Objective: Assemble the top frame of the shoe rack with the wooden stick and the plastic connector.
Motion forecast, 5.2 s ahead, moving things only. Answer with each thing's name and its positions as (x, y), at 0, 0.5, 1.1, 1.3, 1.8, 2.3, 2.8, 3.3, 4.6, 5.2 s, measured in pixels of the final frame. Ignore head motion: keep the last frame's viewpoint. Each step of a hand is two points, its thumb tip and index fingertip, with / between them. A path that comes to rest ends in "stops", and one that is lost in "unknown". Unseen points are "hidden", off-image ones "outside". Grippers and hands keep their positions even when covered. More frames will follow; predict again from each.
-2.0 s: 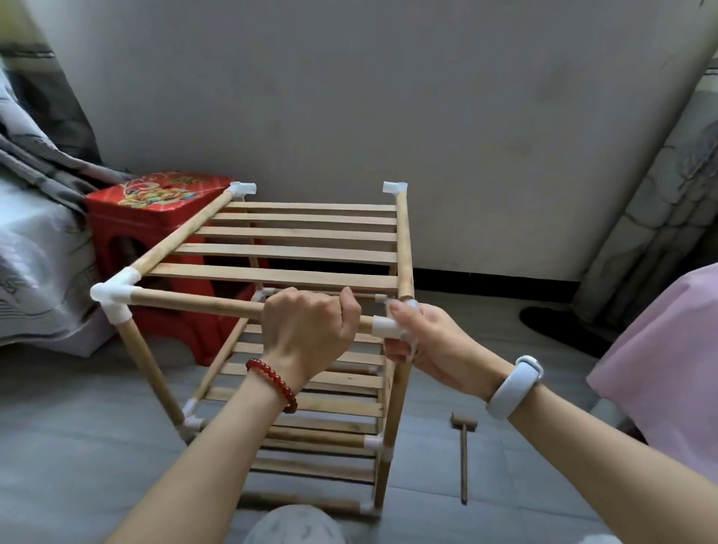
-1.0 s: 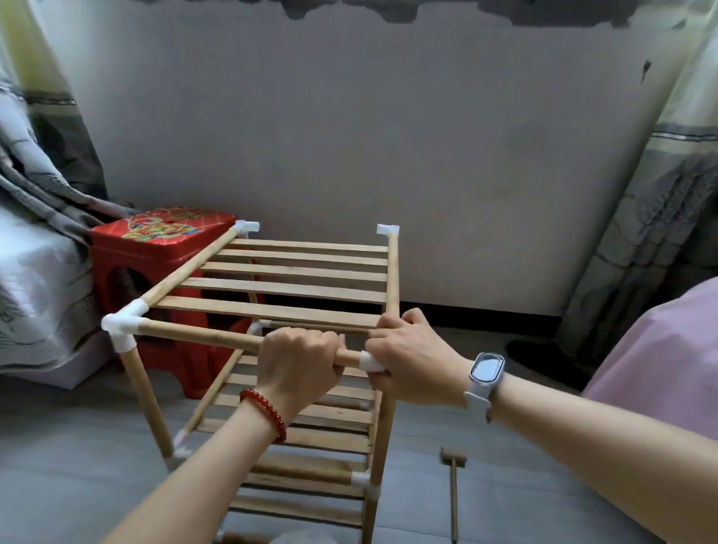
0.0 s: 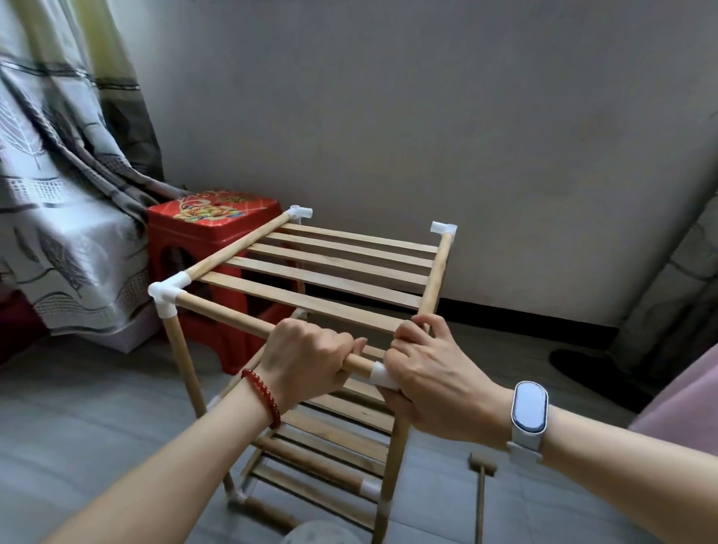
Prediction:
wooden slatted shoe rack: (320, 359) (327, 354) (343, 367) (335, 373) (336, 376) (329, 385) (319, 390) (317, 381) (312, 387) (308, 390)
white plastic corner connector: (386, 376) (381, 372) (410, 395) (409, 389) (420, 386) (420, 370) (411, 382) (438, 379) (433, 365) (407, 385)
left hand: (365, 339)/(338, 361) (357, 348)/(337, 359) (378, 405)/(360, 388) (359, 370)/(351, 377) (444, 390)/(396, 389) (438, 403)/(406, 378) (354, 377)/(348, 387) (366, 363)/(344, 384) (371, 364)/(352, 373) (365, 384)/(358, 371)
right hand: (383, 380)/(403, 379) (377, 388)/(400, 377) (412, 360)/(403, 381) (401, 403)/(388, 386) (401, 439)/(391, 446) (412, 431)/(402, 427) (382, 354)/(395, 343) (429, 380)/(426, 340) (440, 328)/(412, 321) (396, 373)/(392, 359)

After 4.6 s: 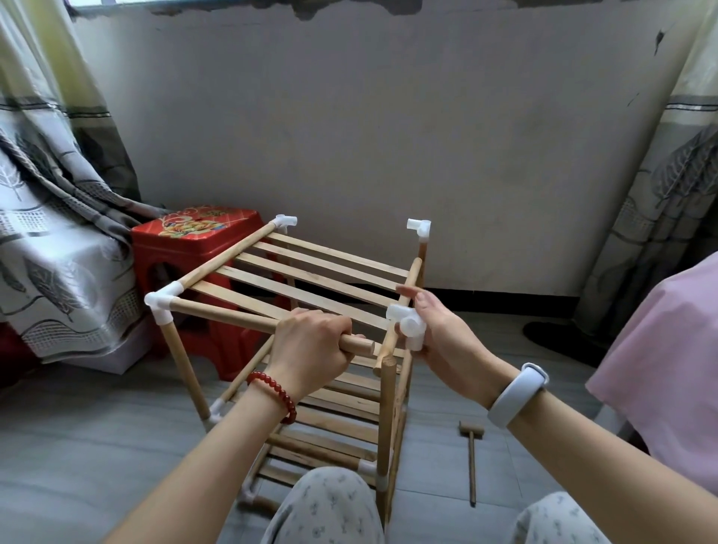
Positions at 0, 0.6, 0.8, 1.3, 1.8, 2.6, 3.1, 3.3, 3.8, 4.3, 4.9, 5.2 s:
wooden slatted shoe rack: (312, 353) (309, 355) (306, 353) (306, 353) (310, 354) (319, 345) (326, 348) (328, 348) (329, 341) (311, 337) (314, 335) (317, 330)
white plastic corner connector: (408, 323) (388, 336) (381, 335) (390, 336) (376, 332) (353, 323) (358, 335) (356, 343) (300, 349) (251, 349) (257, 356) (256, 360)
left hand: (359, 329)/(344, 339) (355, 344)/(349, 336) (352, 342)/(353, 326) (349, 333)/(350, 320) (352, 339)/(354, 325) (369, 326)/(342, 334) (380, 345)/(351, 345) (373, 353)/(349, 349) (307, 352)/(307, 355) (258, 350)/(266, 331) (268, 296)/(276, 313) (262, 286)/(270, 303)
right hand: (411, 292)/(388, 290) (378, 324)/(374, 320) (379, 331)/(374, 308) (388, 337)/(379, 317) (366, 339)/(365, 313) (343, 375)/(344, 378) (342, 385)/(343, 387) (345, 395)/(343, 387) (338, 340)/(327, 351) (309, 315)/(301, 323) (315, 315)/(304, 328) (308, 315)/(305, 327)

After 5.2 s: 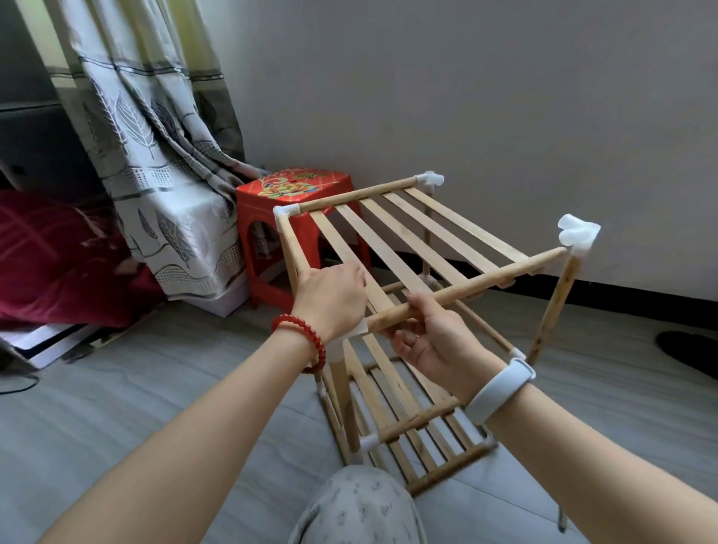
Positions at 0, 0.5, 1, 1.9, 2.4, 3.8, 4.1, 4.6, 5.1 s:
wooden slatted shoe rack: (409, 314) (428, 316) (444, 332) (432, 325) (430, 322) (411, 315) (409, 311) (423, 314) (437, 317)
white plastic corner connector: (342, 337) (342, 339) (364, 326) (348, 321) (339, 318) (371, 322) (376, 321) (348, 320) hidden
left hand: (354, 258)/(361, 277) (360, 262)/(359, 287) (365, 283)/(369, 310) (371, 281)/(375, 316) (321, 277)/(358, 284) (403, 346)/(378, 284) (407, 333)/(380, 289) (369, 338)/(361, 300) (399, 304)/(398, 305)
right hand: (401, 296)/(397, 309) (409, 295)/(402, 305) (430, 299)/(408, 315) (395, 324)/(387, 293) (348, 334)/(374, 322) (359, 344)/(374, 310) (371, 349)/(387, 310) (403, 343)/(372, 294) (408, 316)/(395, 302)

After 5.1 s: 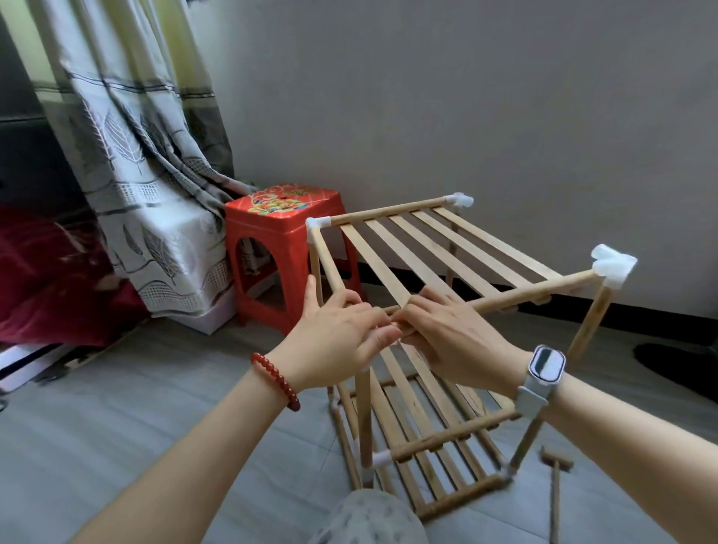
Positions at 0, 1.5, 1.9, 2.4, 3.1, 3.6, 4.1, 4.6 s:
wooden slatted shoe rack: (432, 337) (428, 345) (432, 341) (442, 331) (441, 336) (424, 340) (405, 333) (422, 332)
white plastic corner connector: hidden hidden (303, 299) (303, 299) (303, 299) (296, 300) (301, 298) (322, 308)
left hand: (395, 324)/(392, 324) (314, 294)/(329, 297) (545, 325)/(546, 286) (547, 298)/(544, 286) (545, 298)/(549, 285) (302, 314)/(307, 284) (299, 305)/(308, 275) (321, 323)/(323, 298)
right hand: (404, 336)/(390, 322) (587, 267)/(586, 249) (569, 280)/(556, 304) (583, 281)/(577, 305) (569, 279)/(562, 297) (338, 292)/(327, 278) (324, 293)/(325, 289) (329, 314)/(362, 311)

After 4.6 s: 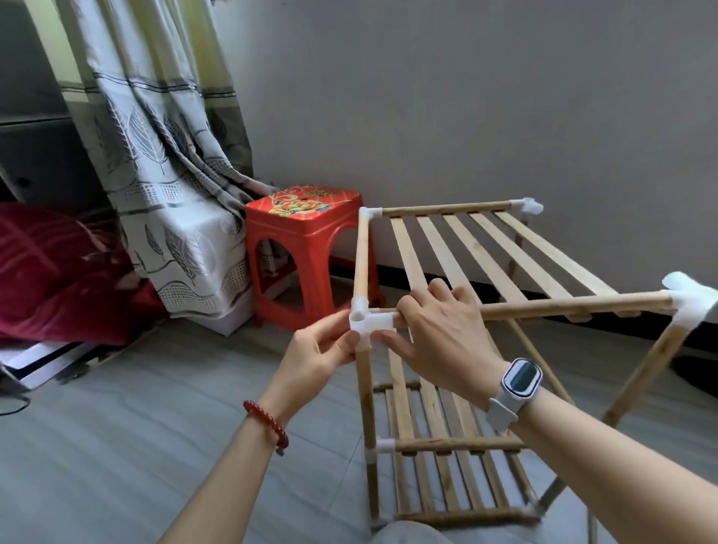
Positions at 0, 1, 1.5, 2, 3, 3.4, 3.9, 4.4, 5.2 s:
wooden slatted shoe rack: (471, 348) (474, 348) (488, 354) (497, 346) (514, 349) (515, 348) (512, 347) (519, 341) (516, 341)
white plastic corner connector: (363, 320) (371, 331) (374, 329) (391, 318) (418, 329) (419, 329) (426, 326) (418, 333) (410, 323)
left hand: (361, 335)/(359, 307) (386, 323)/(389, 324) (394, 320)/(365, 292) (390, 319)/(400, 313) (417, 330)/(426, 325) (419, 327)/(416, 334) (424, 320)/(419, 330) (419, 332)/(417, 340) (407, 324)/(415, 318)
right hand: (372, 326)/(402, 323) (397, 343)/(409, 337) (411, 333)/(397, 301) (418, 329)/(422, 310) (460, 325)/(445, 323) (452, 342)/(446, 323) (445, 323)/(442, 320) (442, 320)/(435, 317) (436, 328)/(435, 326)

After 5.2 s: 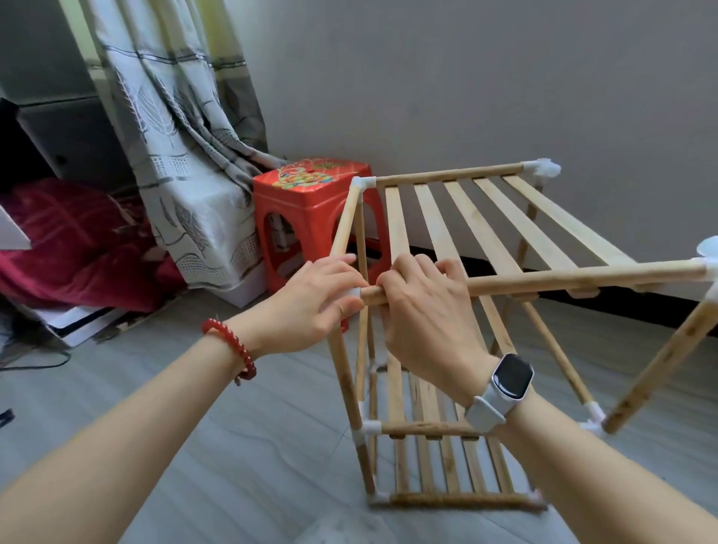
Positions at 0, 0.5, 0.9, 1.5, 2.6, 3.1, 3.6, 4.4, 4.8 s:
wooden slatted shoe rack: (471, 320) (466, 323) (454, 325) (460, 328) (441, 342) (441, 342) (441, 342) (409, 355) (460, 371)
white plastic corner connector: (353, 295) (354, 297) (355, 299) hidden hidden hidden hidden (238, 231) (238, 231)
round wooden stick: hidden hidden hidden hidden hidden outside outside (681, 303) (600, 349)
left hand: (357, 297)/(370, 291) (369, 300)/(379, 298) (375, 299)/(377, 294) (364, 277)/(367, 258) (711, 469)/outside outside (672, 525)/(676, 507) (502, 300)/(487, 331) (358, 324)/(358, 312)
right hand: (390, 302)/(388, 300) (399, 308)/(395, 303) (401, 313)/(396, 304) (418, 311)/(406, 275) outside outside outside (669, 338)/(663, 321) (497, 343)/(484, 300)

